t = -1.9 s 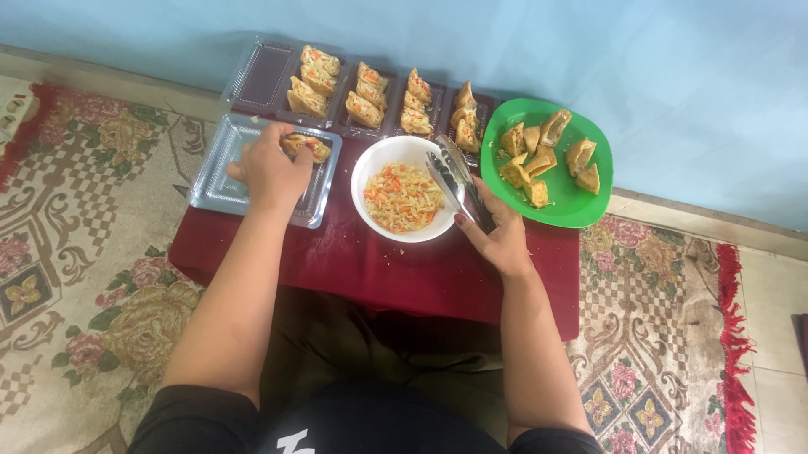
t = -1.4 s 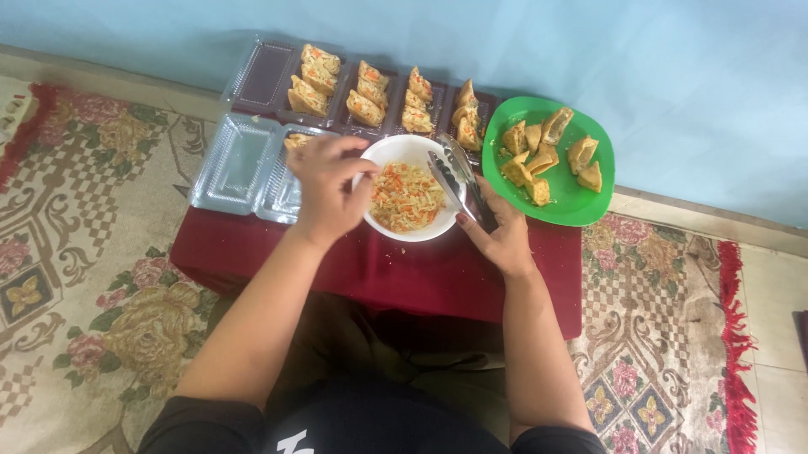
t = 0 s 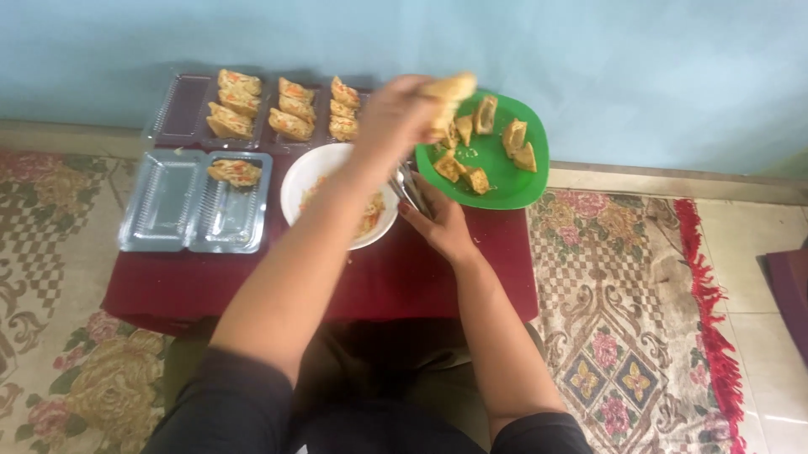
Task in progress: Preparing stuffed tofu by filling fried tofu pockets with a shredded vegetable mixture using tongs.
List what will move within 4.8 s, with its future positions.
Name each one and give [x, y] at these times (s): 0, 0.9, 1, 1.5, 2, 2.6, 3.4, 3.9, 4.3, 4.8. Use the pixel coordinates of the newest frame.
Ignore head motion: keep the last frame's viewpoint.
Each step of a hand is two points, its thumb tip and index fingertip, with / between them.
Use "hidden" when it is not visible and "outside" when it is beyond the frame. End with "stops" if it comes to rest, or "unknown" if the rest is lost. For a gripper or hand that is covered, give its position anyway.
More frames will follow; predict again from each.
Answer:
metal tongs: [412, 192] [376, 125] [369, 133] [366, 143] [369, 142] [367, 142] [366, 143] [368, 143] [366, 145] [397, 186]
fried tofu pocket: [447, 98] [296, 96] [296, 97] [297, 105] [300, 112] [288, 110] stops
left hand: [435, 102]/[444, 83] [308, 128]/[289, 85] [311, 129]/[290, 84] [295, 103]/[294, 96] [296, 116]/[300, 104] [291, 115]/[282, 102] [281, 108]/[282, 95] [265, 100]/[286, 94] [301, 131]/[288, 84] [304, 146]/[286, 83]
right hand: [404, 211]/[414, 180] [395, 156]/[389, 106] [381, 162]/[377, 115] [367, 164]/[371, 120] [373, 164]/[376, 119] [375, 165]/[376, 119] [378, 168]/[377, 123] [379, 169]/[375, 126] [376, 169]/[371, 126] [419, 203]/[399, 169]

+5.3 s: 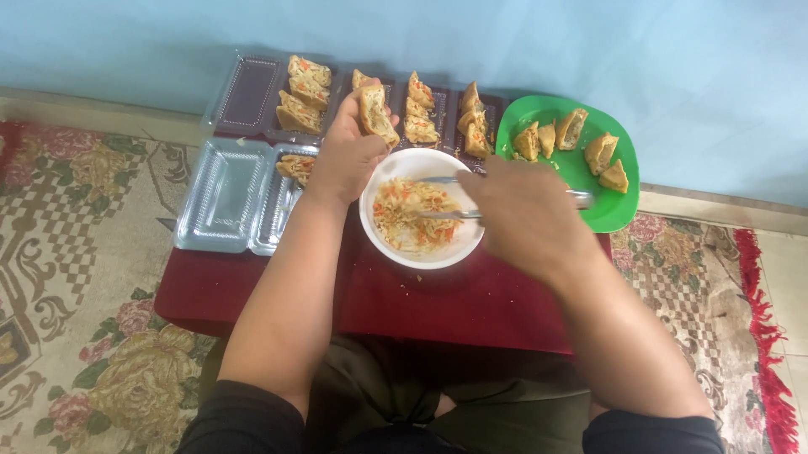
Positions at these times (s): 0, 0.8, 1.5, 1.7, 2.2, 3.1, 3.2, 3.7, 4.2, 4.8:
metal tongs: [477, 202] [484, 197] [456, 213] [461, 201] [487, 210] [482, 210] [481, 208] [492, 216] [502, 216] [474, 233]
fried tofu pocket: [375, 113] [379, 114] [379, 114] [379, 114] [368, 118] [355, 133] [354, 133] [361, 145] [375, 152] [376, 159]
left hand: [379, 151]/[374, 79] [382, 154]/[384, 85] [382, 149]/[386, 87] [382, 149]/[387, 86] [371, 150]/[369, 88] [365, 144]/[330, 95] [370, 151]/[334, 106] [396, 173]/[344, 112] [409, 188]/[364, 117] [417, 190]/[364, 119]
right hand: [494, 215]/[476, 193] [487, 186]/[471, 186] [463, 225]/[445, 193] [472, 215]/[451, 181] [497, 229]/[494, 195] [489, 233]/[484, 186] [494, 235]/[487, 184] [508, 234]/[492, 190] [528, 232]/[505, 190] [488, 249]/[478, 228]

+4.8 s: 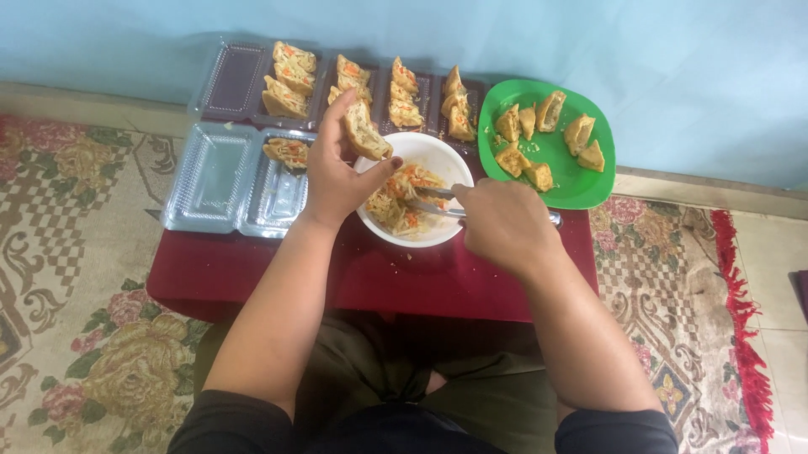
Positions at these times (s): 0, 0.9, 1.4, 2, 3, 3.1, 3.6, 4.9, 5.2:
metal tongs: [461, 206] [447, 159] [441, 168] [455, 161] [452, 176] [465, 164] [450, 179] [471, 193] [475, 190]
fried tofu pocket: [365, 131] [376, 133] [382, 146] [390, 149] [391, 158] [393, 155] [384, 161] [368, 160] [371, 159]
left hand: [405, 161]/[352, 91] [394, 166]/[372, 99] [397, 173]/[391, 109] [400, 177]/[392, 106] [397, 187]/[406, 118] [393, 187]/[399, 116] [395, 196]/[394, 121] [385, 182]/[343, 118] [387, 185]/[351, 121]
right hand: [474, 220]/[465, 200] [470, 192]/[456, 158] [460, 189]/[448, 165] [486, 190]/[472, 164] [481, 194]/[463, 172] [498, 191]/[482, 161] [476, 206]/[461, 178] [481, 193]/[477, 194] [494, 195]/[480, 192]

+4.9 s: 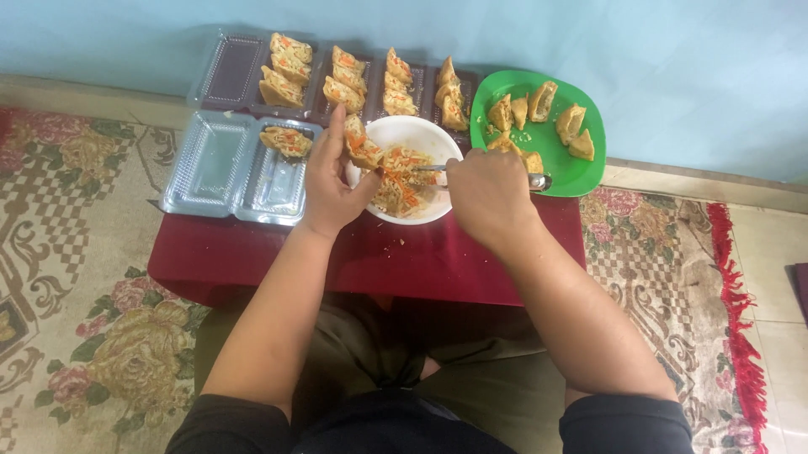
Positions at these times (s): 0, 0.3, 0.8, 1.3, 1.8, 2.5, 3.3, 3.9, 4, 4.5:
metal tongs: [462, 178] [465, 175] [461, 156] [429, 166] [462, 153] [464, 186] [431, 171] [450, 181] [454, 181] [459, 183]
fried tofu pocket: [361, 144] [364, 144] [367, 145] [369, 146] [371, 145] [371, 144] [377, 141] [378, 144] [376, 138] [385, 143]
left hand: [378, 166]/[336, 103] [380, 169]/[344, 107] [380, 172]/[354, 114] [375, 174]/[362, 113] [386, 172]/[386, 137] [399, 165]/[383, 150] [373, 163]/[358, 111] [373, 158]/[375, 113] [371, 153]/[374, 109] [384, 153]/[381, 118]
right hand: [472, 177]/[468, 179] [483, 179]/[471, 177] [489, 183]/[474, 155] [452, 186]/[436, 156] [481, 182]/[474, 146] [484, 206]/[477, 171] [438, 194]/[438, 154] [516, 190]/[510, 153] [525, 203]/[510, 158] [519, 202]/[490, 168]

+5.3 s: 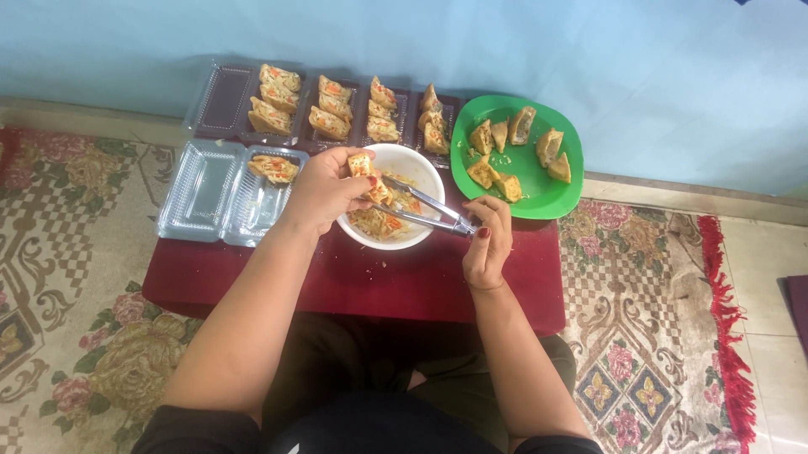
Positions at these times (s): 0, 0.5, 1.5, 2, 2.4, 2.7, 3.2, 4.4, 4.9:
metal tongs: [431, 212] [430, 212] [427, 212] [428, 213] [426, 212] [429, 209] [411, 187] [438, 177] [465, 175]
fried tofu pocket: [369, 178] [366, 178] [359, 178] [358, 178] [354, 179] [334, 176] [337, 178] [361, 182] [350, 173]
left hand: [368, 187]/[370, 155] [370, 182]/[369, 157] [374, 178]/[369, 161] [355, 191]/[362, 166] [360, 183]/[360, 165] [347, 184]/[343, 161] [323, 153]/[332, 156] [336, 162]/[352, 157] [355, 172]/[351, 158]
right hand: [487, 229]/[460, 203] [486, 228]/[461, 203] [482, 226]/[460, 204] [481, 226]/[459, 205] [478, 226]/[458, 205] [446, 215]/[459, 187] [405, 204]/[405, 168] [426, 194]/[415, 169] [453, 189]/[438, 157]

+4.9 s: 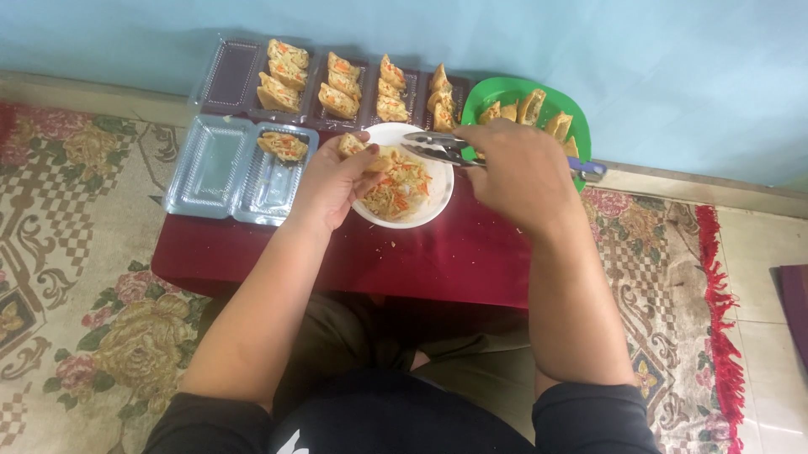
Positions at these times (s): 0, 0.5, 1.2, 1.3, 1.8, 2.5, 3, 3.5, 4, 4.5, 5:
metal tongs: [484, 154] [452, 169] [455, 161] [453, 163] [482, 148] [478, 151] [477, 145] [480, 150] [476, 160] [468, 160] [452, 161]
fried tofu pocket: [364, 153] [359, 158] [371, 165] [371, 164] [374, 165] [378, 166] [380, 170] [380, 165] [377, 161] [365, 161] [353, 158]
left hand: [370, 151]/[364, 137] [371, 157]/[362, 144] [343, 132]/[372, 146] [347, 134]/[373, 147] [375, 165]/[378, 149] [372, 161]/[379, 148] [370, 155]/[380, 152] [364, 148]/[377, 143] [379, 177]/[378, 147] [385, 176]/[374, 151] [364, 164]/[360, 146]
right hand: [471, 168]/[456, 135] [448, 182]/[443, 170] [446, 168]/[425, 152] [440, 176]/[426, 155] [475, 162]/[457, 132] [475, 164]/[450, 146] [462, 157]/[446, 144] [465, 161]/[452, 153] [462, 173]/[448, 164] [470, 177]/[464, 140] [445, 186]/[464, 153]

